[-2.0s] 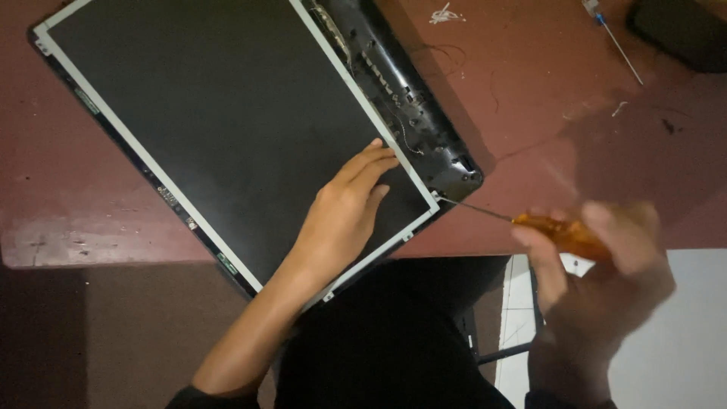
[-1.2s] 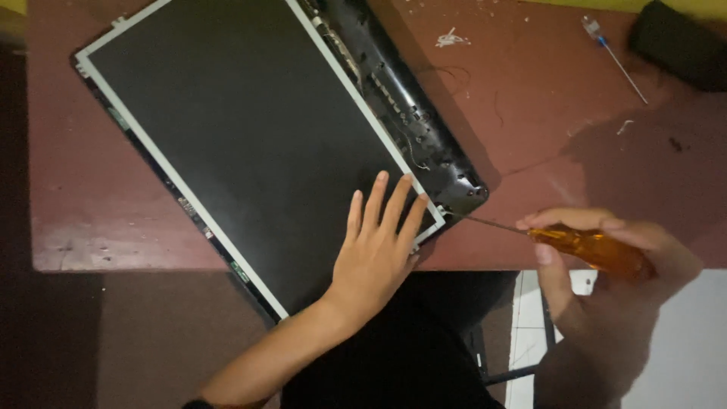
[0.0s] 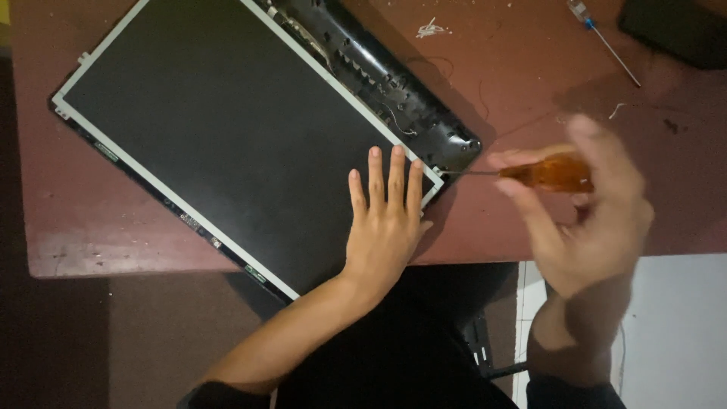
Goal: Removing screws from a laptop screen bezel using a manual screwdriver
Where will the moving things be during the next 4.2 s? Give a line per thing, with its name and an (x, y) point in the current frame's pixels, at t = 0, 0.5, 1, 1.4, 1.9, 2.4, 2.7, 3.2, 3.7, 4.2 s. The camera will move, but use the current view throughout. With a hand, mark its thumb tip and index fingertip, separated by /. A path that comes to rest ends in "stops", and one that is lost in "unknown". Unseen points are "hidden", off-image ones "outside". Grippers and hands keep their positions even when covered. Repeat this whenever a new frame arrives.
orange-handled screwdriver: (517, 173) (496, 174) (502, 175) (516, 176) (514, 165) (523, 166) (516, 166) (507, 177) (515, 162) (499, 173)
right hand: (506, 172)/(573, 124) (498, 175)/(550, 128) (510, 179)/(556, 141) (549, 183)/(598, 140) (531, 180)/(589, 140) (522, 138)/(604, 137) (535, 180)/(590, 138) (504, 173)/(526, 164) (508, 153)/(605, 123) (494, 174)/(529, 151)

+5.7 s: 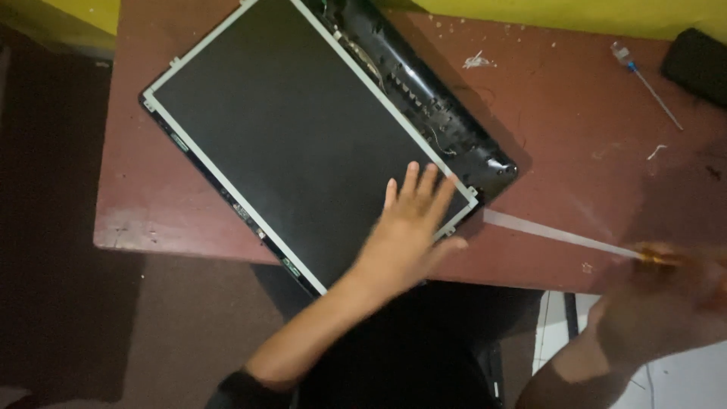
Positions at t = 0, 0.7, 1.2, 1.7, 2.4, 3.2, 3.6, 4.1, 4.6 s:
laptop screen in black lid: (321, 141) (324, 143) (329, 138) (306, 164) (299, 165) (306, 170) (306, 167) (341, 154) (323, 142)
orange-handled screwdriver: (636, 256) (561, 266) (546, 175) (497, 244) (434, 103) (505, 157) (505, 152) (518, 255) (509, 249)
left hand: (454, 241)/(447, 177) (210, 211)/(201, 203) (263, 262)/(248, 247) (189, 320)/(233, 288) (210, 323)/(234, 282) (136, 247)/(132, 228) (173, 266)/(158, 250) (173, 246)/(184, 221) (164, 224)/(162, 221)
right hand: (687, 252)/(669, 259) (581, 220)/(562, 229) (511, 157)/(534, 148) (465, 243)/(471, 225) (397, 78)/(412, 76) (469, 149)/(491, 136) (470, 137)/(489, 128) (486, 231)/(510, 225) (476, 225)/(492, 230)

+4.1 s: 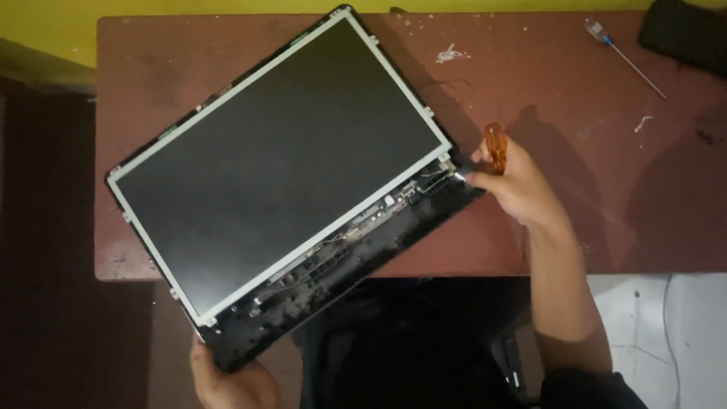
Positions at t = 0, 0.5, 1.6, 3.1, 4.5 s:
laptop screen in black lid: (296, 187) (274, 187) stops
orange-handled screwdriver: (504, 182) (492, 182) (686, 98) outside (580, 143)
left hand: (197, 354)/(198, 326) (177, 340)/(176, 338) (388, 203)/(359, 179) (390, 202)/(361, 180) (450, 152)/(439, 130)
right hand: (464, 177)/(480, 160) (450, 178)/(467, 173) outside outside (604, 144)/(628, 138)

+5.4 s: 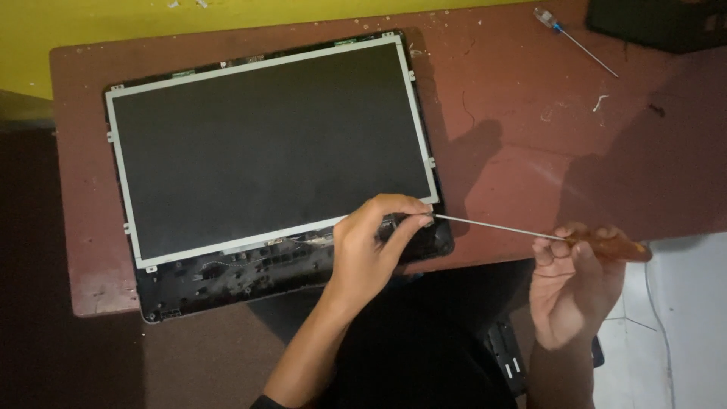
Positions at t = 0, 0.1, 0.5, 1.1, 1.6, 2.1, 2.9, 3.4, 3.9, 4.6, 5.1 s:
orange-handled screwdriver: (554, 237) (555, 238) (571, 246) (528, 243) (551, 239) (537, 236) (521, 228) (511, 204) (511, 217) (489, 202) (494, 197)
left hand: (427, 219)/(422, 209) (427, 219)/(421, 211) (421, 220)/(419, 221) (392, 215)/(393, 214) (424, 203)/(439, 205) (409, 198)/(439, 196) (421, 211)/(423, 189) (404, 200)/(414, 188) (397, 203)/(411, 196) stops
right hand: (576, 241)/(596, 233) (576, 243)/(600, 234) (569, 245)/(620, 237) (515, 250)/(580, 234) (532, 250)/(607, 232) (517, 243)/(583, 230) (509, 236)/(556, 216) (502, 217)/(534, 179) (559, 259)/(497, 210) (490, 195)/(538, 162) (510, 201)/(552, 158)

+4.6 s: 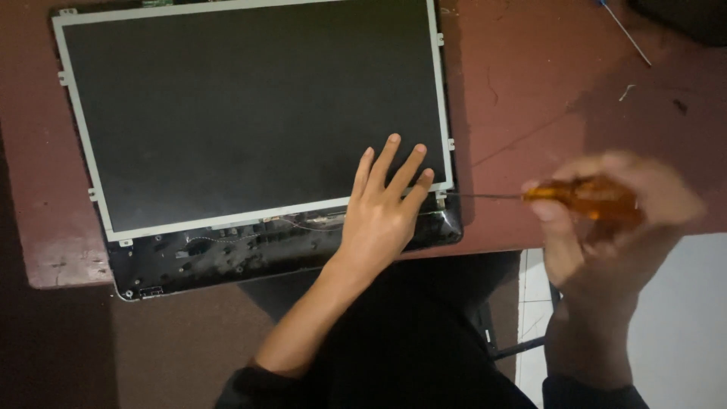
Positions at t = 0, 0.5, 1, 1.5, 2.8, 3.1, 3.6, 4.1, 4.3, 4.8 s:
right hand: (539, 187)/(615, 157) (555, 195)/(639, 155) (546, 199)/(611, 161) (549, 205)/(623, 166) (548, 180)/(620, 149) (526, 196)/(650, 196) (542, 195)/(660, 193) (520, 198)/(623, 184) (549, 205)/(622, 170) (539, 205)/(606, 173)

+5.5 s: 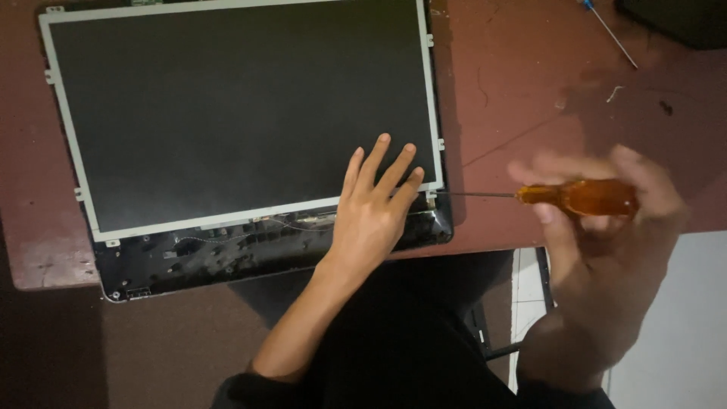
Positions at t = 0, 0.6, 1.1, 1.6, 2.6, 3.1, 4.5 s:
orange-handled screwdriver: (532, 195) (522, 203) (517, 201) (520, 207) (513, 203) (511, 209) (527, 212)
right hand: (545, 197)/(616, 160) (519, 198)/(592, 174) (528, 207)/(587, 170) (522, 213)/(588, 182) (504, 196)/(574, 175) (500, 210)/(574, 202) (523, 219)/(600, 200)

